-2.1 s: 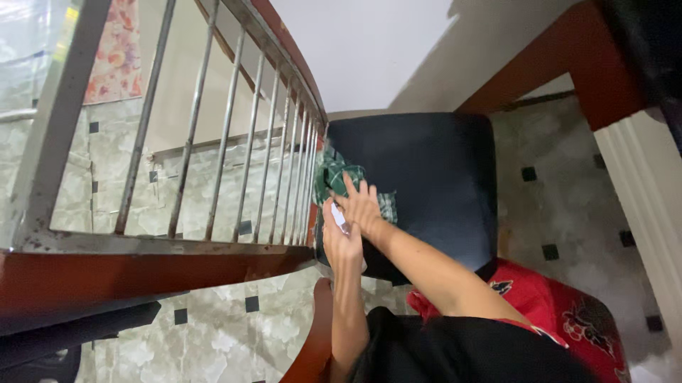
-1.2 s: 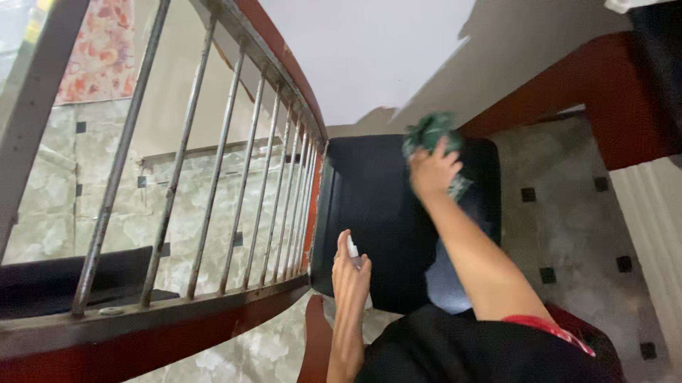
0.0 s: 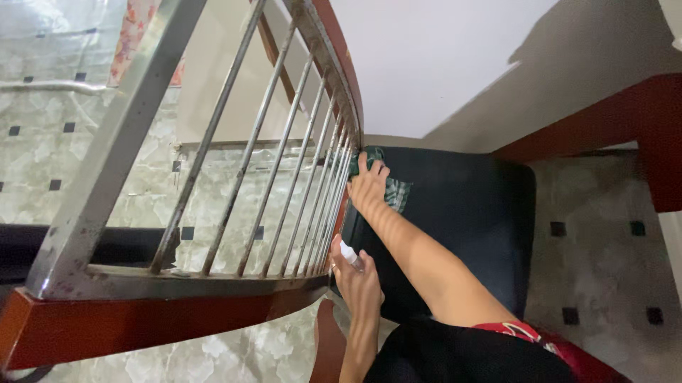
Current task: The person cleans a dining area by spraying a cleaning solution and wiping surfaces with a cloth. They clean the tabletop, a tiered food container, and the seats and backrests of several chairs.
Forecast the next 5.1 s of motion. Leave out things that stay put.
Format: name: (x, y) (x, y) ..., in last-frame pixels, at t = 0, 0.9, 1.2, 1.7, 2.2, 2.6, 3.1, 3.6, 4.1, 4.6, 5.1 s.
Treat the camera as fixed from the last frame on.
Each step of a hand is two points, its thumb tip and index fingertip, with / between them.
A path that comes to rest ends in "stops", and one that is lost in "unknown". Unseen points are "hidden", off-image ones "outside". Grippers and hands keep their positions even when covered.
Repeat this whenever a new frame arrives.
green checked cloth: (378, 173) (387, 180) (81, 176) (150, 81) outside (373, 129) outside (320, 285) (338, 273) (345, 266) (343, 278)
small white spray bottle: (353, 259) (329, 292) (319, 307) (345, 306) (346, 306) (347, 294) (376, 363) (378, 366) (387, 339) (384, 286) (380, 274)
left hand: (362, 251)/(335, 233) (340, 274)/(287, 258) (332, 282)/(276, 265) (355, 279)/(305, 265) (360, 283)/(309, 269) (361, 275)/(308, 262) (400, 338)/(345, 314) (405, 349)/(352, 311) (412, 323)/(370, 289) (397, 274)/(366, 244) (394, 265)/(366, 236)
right hand: (348, 186)/(360, 181) (397, 204)/(393, 184) (171, 259)/(133, 244) (202, 154)/(183, 128) (350, 3)/outside (377, 122)/(379, 116) (241, 115)/(220, 46) (411, 329)/(367, 296) (350, 309)/(327, 301) (391, 253)/(384, 234) (376, 284)/(374, 265)

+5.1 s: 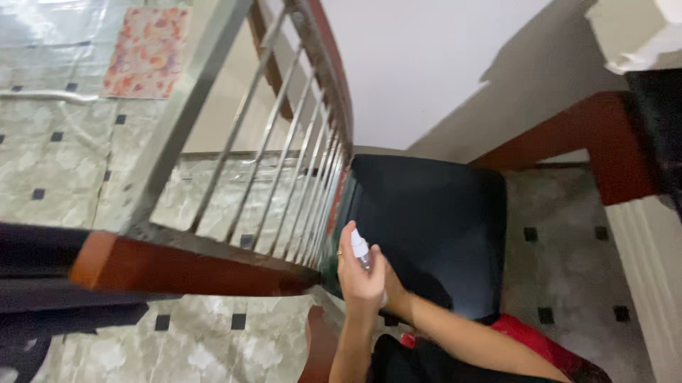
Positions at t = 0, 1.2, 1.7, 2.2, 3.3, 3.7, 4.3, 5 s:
green checked cloth: (331, 266) (586, 181) outside (489, 351) (647, 310) (627, 275) (652, 282) (659, 284)
small white spray bottle: (362, 255) (444, 288) (597, 306) (630, 327) (598, 314) (585, 316) (590, 300) (628, 332)
left hand: (374, 247)/(349, 223) (456, 288)/(456, 254) (612, 313)/(635, 280) (637, 338)/(665, 311) (608, 321)/(632, 294) (595, 321)/(619, 296) (595, 309)/(621, 282) (637, 341)/(665, 313)
right hand: (361, 270)/(359, 253) (577, 233)/(594, 200) outside/(675, 370) (511, 318)/(523, 305) (652, 349)/(671, 320) (636, 305)/(659, 268) (652, 310)/outside (663, 323)/outside

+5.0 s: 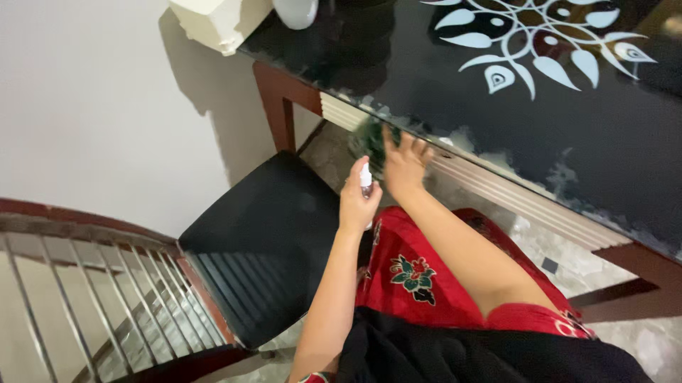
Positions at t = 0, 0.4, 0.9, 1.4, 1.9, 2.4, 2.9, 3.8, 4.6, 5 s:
green checked cloth: (373, 141) (506, 210) (511, 218) (507, 216) (478, 208) (377, 156) (296, 116) (249, 89) (266, 176) (264, 185)
small white spray bottle: (367, 183) (403, 189) (471, 218) (510, 225) (468, 208) (359, 186) (281, 193) (271, 191) (245, 271) (247, 278)
left hand: (376, 183)/(365, 158) (412, 190)/(406, 164) (479, 218)/(481, 192) (517, 229)/(524, 203) (480, 207)/(477, 182) (367, 183)/(354, 161) (286, 185)/(273, 179) (276, 189)/(262, 177) (251, 271)/(230, 260) (253, 280)/(232, 269)
right hand: (396, 157)/(387, 129) (523, 225)/(513, 201) (540, 239)/(528, 214) (521, 234)/(512, 211) (496, 223)/(492, 202) (408, 171)/(396, 145) (330, 116)/(310, 93) (266, 105)/(255, 89) (280, 198)/(270, 182) (276, 206)/(268, 189)

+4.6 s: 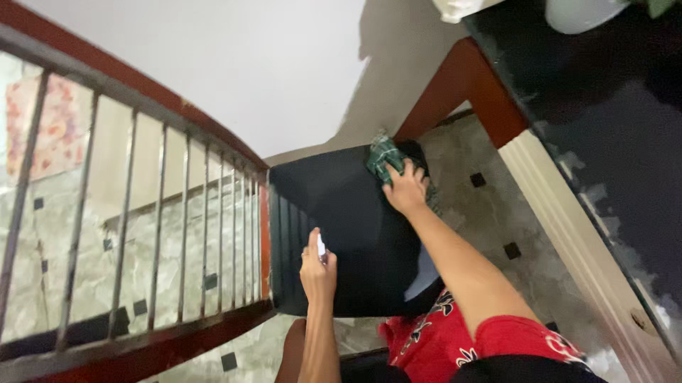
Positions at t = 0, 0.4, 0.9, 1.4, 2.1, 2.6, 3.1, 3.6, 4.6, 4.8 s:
green checked cloth: (388, 162) (382, 170) (343, 170) (320, 157) (373, 173) (358, 174) (403, 222) outside outside outside
small white spray bottle: (322, 250) (318, 255) (313, 259) (316, 258) (322, 252) (324, 253) (329, 255) (627, 310) outside outside
left hand: (326, 252)/(316, 231) (321, 259)/(311, 238) (320, 262)/(303, 244) (321, 259)/(303, 242) (324, 256)/(314, 235) (327, 255)/(316, 235) (332, 260)/(324, 237) (645, 315)/(664, 276) outside outside
right hand: (387, 191)/(388, 169) (379, 197)/(382, 176) (328, 189)/(321, 172) (309, 172)/(300, 155) (368, 202)/(361, 183) (346, 194)/(337, 177) (408, 249)/(398, 237) outside outside outside

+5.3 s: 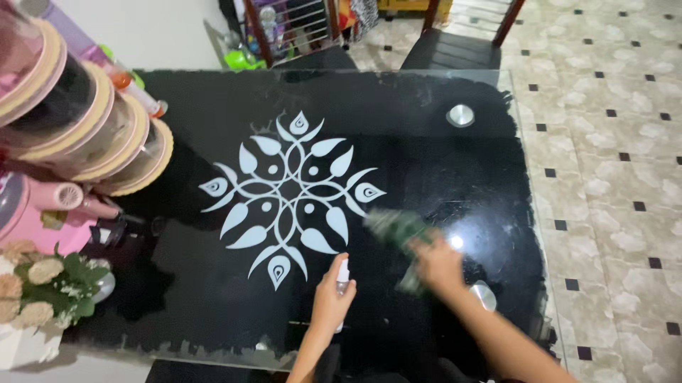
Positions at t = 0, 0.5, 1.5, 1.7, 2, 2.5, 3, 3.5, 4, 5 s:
green checked cloth: (405, 236) (436, 274) (409, 268) (414, 273) (417, 266) (419, 303) (411, 357) outside outside outside
small white spray bottle: (342, 282) (398, 281) outside outside outside outside outside outside outside outside
left hand: (354, 281)/(345, 253) (407, 280)/(394, 254) outside outside outside outside outside outside outside outside
right hand: (420, 264)/(412, 242) (456, 293)/(438, 273) (426, 287)/(416, 272) (440, 292)/(429, 278) (445, 287)/(434, 274) (410, 316)/(398, 309) (411, 358)/(401, 355) outside outside outside

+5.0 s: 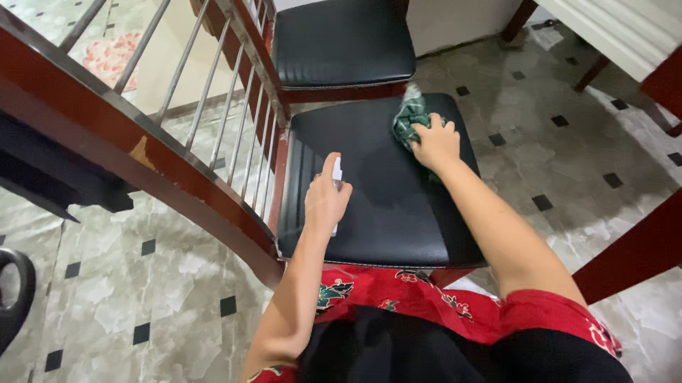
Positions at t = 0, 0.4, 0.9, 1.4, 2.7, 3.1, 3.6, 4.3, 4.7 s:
green checked cloth: (412, 122) (403, 122) (418, 127) (390, 128) (432, 106) (434, 139) (448, 143) (425, 133) (439, 103)
small white spray bottle: (337, 177) (340, 175) (335, 173) (319, 171) (320, 179) (363, 182) (369, 184) (360, 175) (350, 146)
left hand: (344, 185)/(336, 153) (346, 184)/(340, 150) (339, 179)/(331, 154) (324, 178)/(316, 150) (327, 186)/(319, 154) (370, 191)/(368, 156) (372, 192)/(373, 157) (366, 181)/(363, 147) (355, 152)/(349, 121)
right hand: (404, 150)/(406, 135) (408, 146)/(411, 136) (410, 149)/(416, 136) (377, 149)/(384, 137) (414, 134)/(418, 123) (433, 169)/(435, 156) (445, 168)/(447, 156) (406, 169)/(413, 158) (423, 120)/(430, 118)

